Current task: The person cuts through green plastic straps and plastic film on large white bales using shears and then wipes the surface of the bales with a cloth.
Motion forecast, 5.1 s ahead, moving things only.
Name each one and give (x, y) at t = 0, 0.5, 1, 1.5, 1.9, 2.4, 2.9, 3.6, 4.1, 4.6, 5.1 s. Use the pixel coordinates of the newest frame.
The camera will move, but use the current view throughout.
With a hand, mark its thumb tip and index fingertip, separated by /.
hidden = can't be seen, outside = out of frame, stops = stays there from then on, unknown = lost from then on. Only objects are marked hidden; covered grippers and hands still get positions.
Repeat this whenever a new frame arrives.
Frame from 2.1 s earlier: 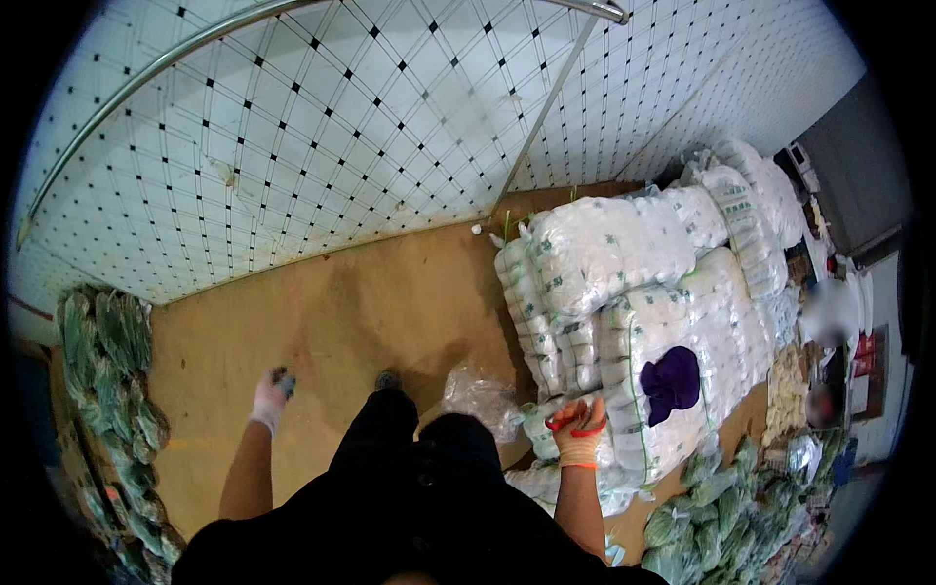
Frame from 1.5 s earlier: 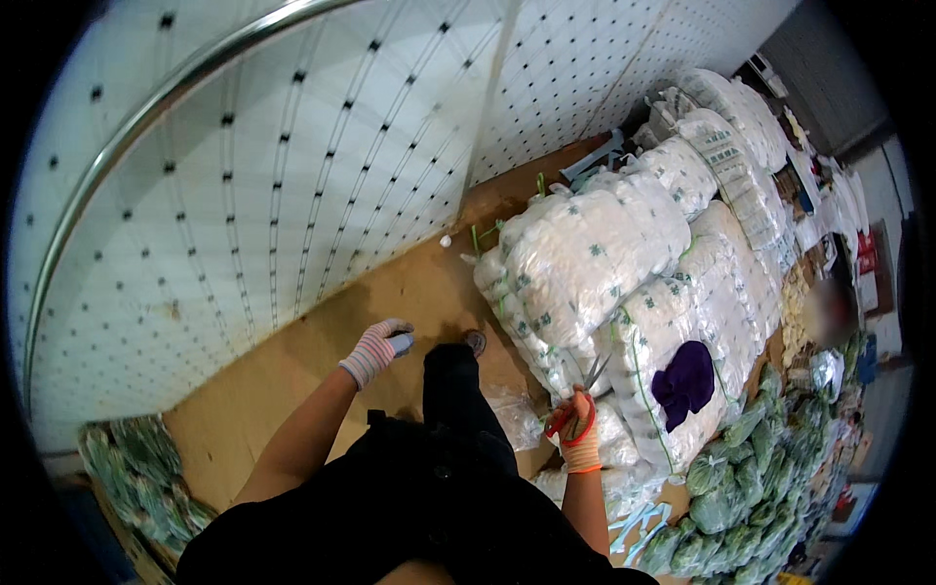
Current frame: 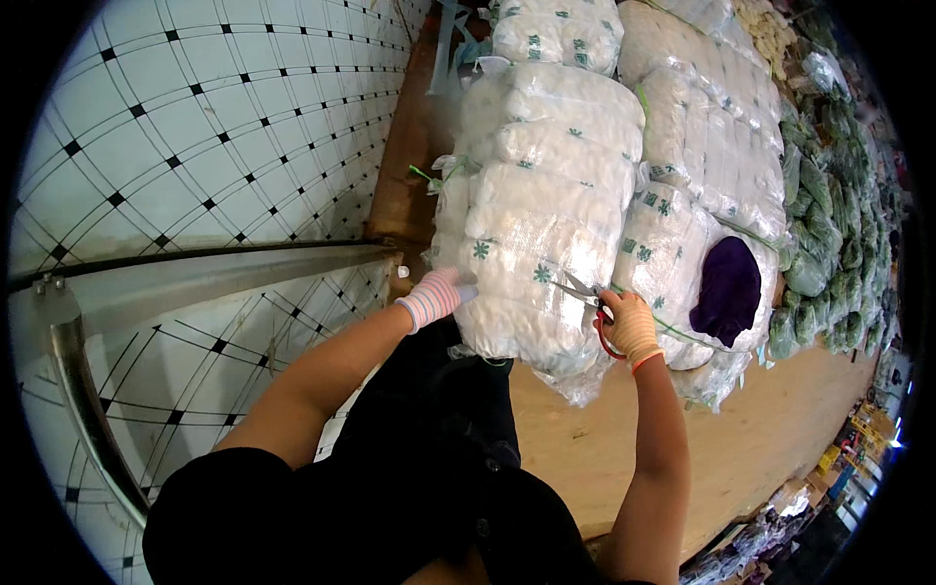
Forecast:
red-handled scissors: (598, 304) (579, 304) (579, 319) (552, 301) (537, 291) (618, 158) (546, 301) (549, 243) (554, 235) (566, 214) (569, 188)
left hand: (473, 293)/(469, 284) (499, 314)/(496, 302) (499, 286)/(497, 276) (491, 284)/(489, 275) (505, 285)/(503, 276) (504, 271)/(503, 256) (526, 221)/(526, 219) (531, 213)/(531, 211) (526, 208)/(524, 205) (533, 172)/(530, 172) (543, 139)/(540, 139)
right hand: (598, 321)/(603, 299) (579, 316)/(582, 297) (585, 331)/(592, 318) (543, 313)/(558, 297) (518, 295)/(531, 283) (608, 140)/(604, 139) (533, 298)/(530, 293) (546, 233)/(536, 244) (554, 220)/(540, 233) (569, 197)/(549, 213) (574, 177)/(551, 193)

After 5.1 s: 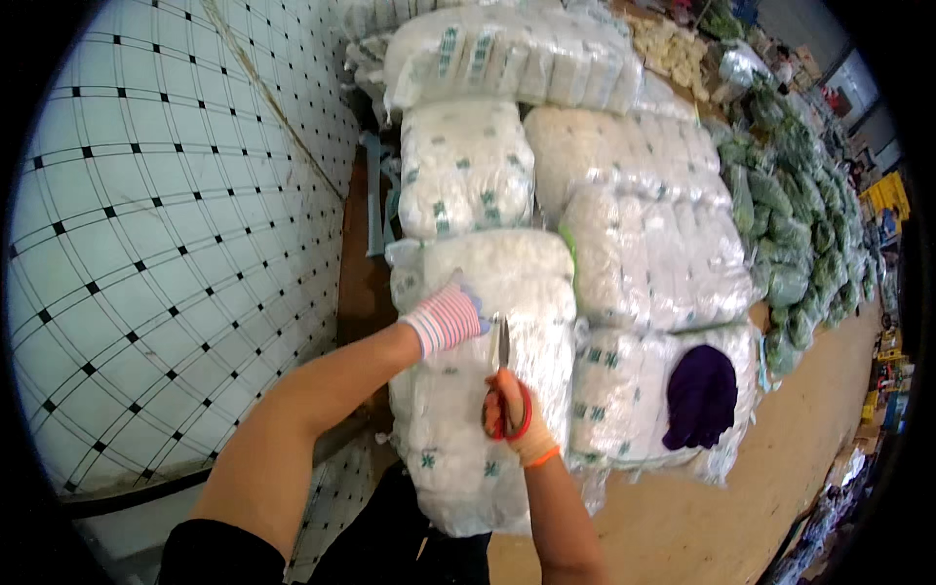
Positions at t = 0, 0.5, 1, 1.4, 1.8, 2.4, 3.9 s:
red-handled scissors: (505, 380) (516, 345) (519, 328) (519, 305) (520, 297) (531, 275) (567, 482)
left hand: (471, 329)/(469, 326) (475, 301)/(473, 300) (475, 277)/(476, 274) (481, 274)/(483, 269) (475, 269)/(480, 261) (474, 267)/(477, 257) (452, 270)/(456, 259)
right hand: (507, 371)/(489, 386) (517, 329)/(498, 346) (522, 309)/(500, 330) (525, 282)/(505, 305) (529, 280)/(505, 301) (537, 248)/(519, 277) (571, 463)/(552, 458)

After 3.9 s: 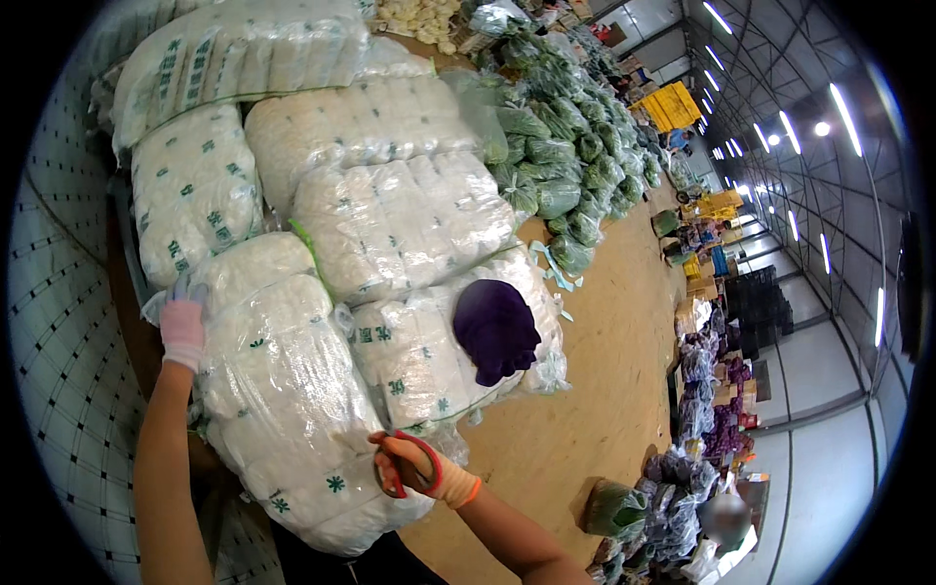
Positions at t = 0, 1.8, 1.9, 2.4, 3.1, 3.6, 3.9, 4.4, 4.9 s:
red-handled scissors: (402, 459) (369, 478) (370, 479) (384, 481) (400, 501) (404, 489) (437, 517) (415, 504) (400, 496)
left hand: (198, 304)/(198, 290) (346, 504)/(344, 501) (346, 504)/(343, 501) (364, 518)/(362, 511) (373, 520)/(367, 517) (361, 524)/(358, 520) stops
right hand: (393, 441)/(373, 444) (381, 467)/(368, 462) (381, 468)/(370, 463) (400, 480)/(385, 475) (415, 491)/(405, 486) (402, 500)/(405, 494) (435, 518)/(429, 503) (420, 510)/(417, 498) (410, 501)/(401, 494)

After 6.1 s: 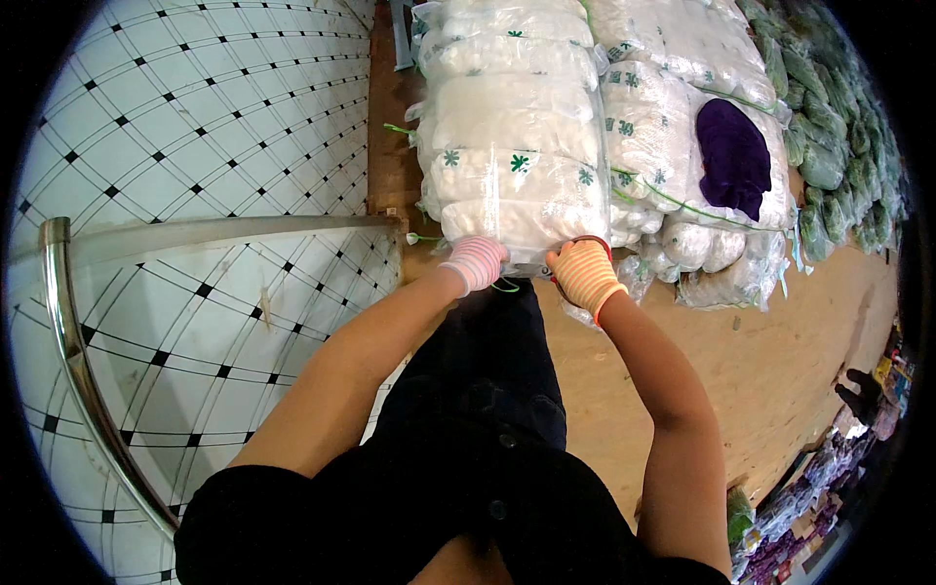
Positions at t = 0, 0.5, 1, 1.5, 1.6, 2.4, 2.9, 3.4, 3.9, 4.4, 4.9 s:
red-handled scissors: (557, 265) (562, 293) (618, 386) (666, 346) (711, 293) (659, 151) (512, 90) (542, 53) (560, 275) (682, 293) (621, 278)
dark purple cloth: (733, 156) (733, 156) (733, 156) (733, 156) (733, 156) (601, 127) (498, 102) (512, 54) (548, 264) (666, 301) (553, 203)
left hand: (490, 267)/(493, 262) (450, 266)/(457, 264) (394, 280)/(386, 278) (500, 221)/(506, 190) (497, 194)/(495, 159) (423, 180)/(424, 178) (440, 181)/(445, 180) (448, 180)/(450, 174) (446, 168)/(451, 174) (432, 174)/(433, 171) (385, 204)/(383, 201)
right hand: (558, 275)/(565, 261) (564, 297)/(568, 282) (609, 394)/(637, 380) (653, 354)/(670, 344) (699, 289)/(719, 278) (637, 146)/(647, 120) (516, 86)/(511, 61) (541, 61)/(539, 38) (564, 293)/(549, 283) (658, 305)/(684, 281) (605, 276)/(627, 249)

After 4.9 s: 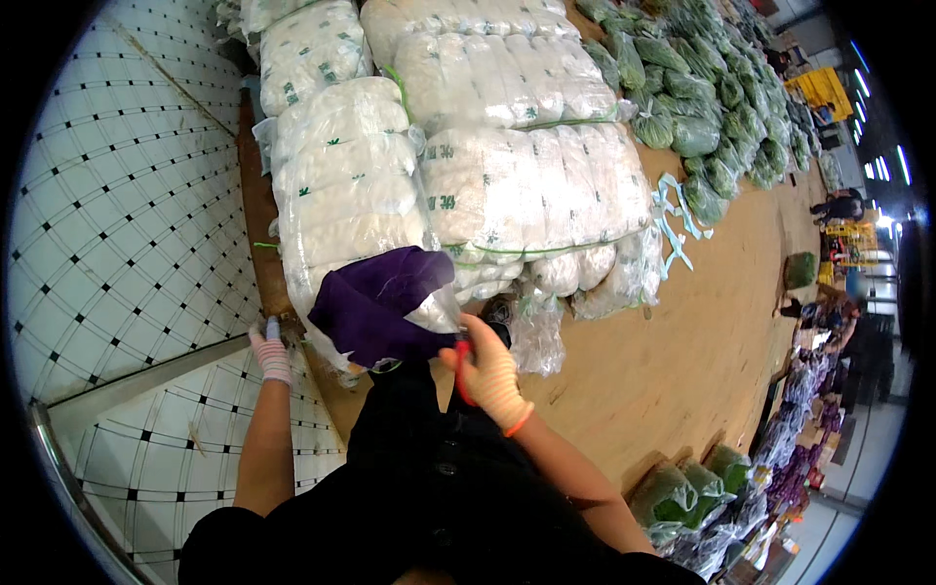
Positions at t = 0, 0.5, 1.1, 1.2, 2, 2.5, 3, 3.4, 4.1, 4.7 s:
red-handled scissors: (462, 348) (616, 252) (591, 193) (591, 192) (552, 197) (541, 207) (522, 201) (503, 194) (504, 183) (497, 183)
dark purple cloth: (380, 304) (372, 309) (348, 295) stops
left hand: (266, 322)/(265, 318) (378, 308)/(349, 273) (420, 288)/(386, 261) (428, 294)/(395, 269) (471, 283)/(444, 269) (517, 265)/(506, 253) (487, 270)/(477, 262) (500, 254)/(487, 247) (489, 213)/(486, 215) (493, 215)/(487, 215)
right hand: (446, 351)/(460, 321) (610, 268)/(620, 247) (606, 203)/(595, 190) (605, 203)/(594, 189) (563, 201)/(551, 194) (548, 215)/(539, 205) (527, 209)/(515, 193) (511, 207)/(499, 191) (505, 188)/(505, 192) (493, 184)/(498, 194)

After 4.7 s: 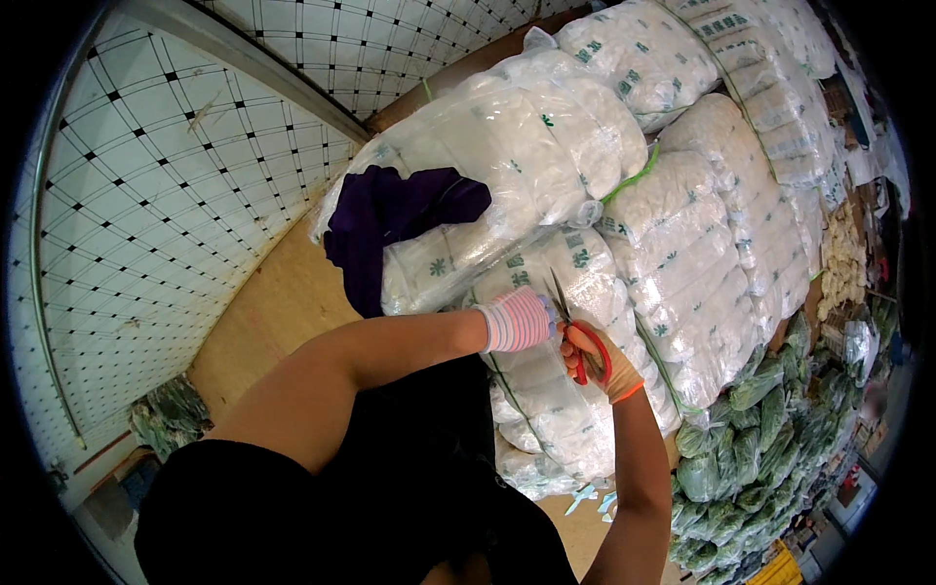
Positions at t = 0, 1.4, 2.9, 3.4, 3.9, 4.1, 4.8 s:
red-handled scissors: (572, 329) (552, 307) (538, 400) (564, 370) (571, 381) (582, 399) (590, 427)
left hand: (536, 335)/(535, 327) (515, 286)/(523, 285) (518, 379)/(522, 384) (517, 360)/(518, 375) (501, 391)/(522, 374) (501, 393)/(527, 378) (510, 398)/(525, 387)
right hand: (568, 327)/(562, 332) (567, 282)/(533, 307) (583, 400)/(555, 385) (593, 377)/(570, 356) (600, 390)/(578, 369) (609, 407)/(587, 389) (614, 431)/(596, 417)

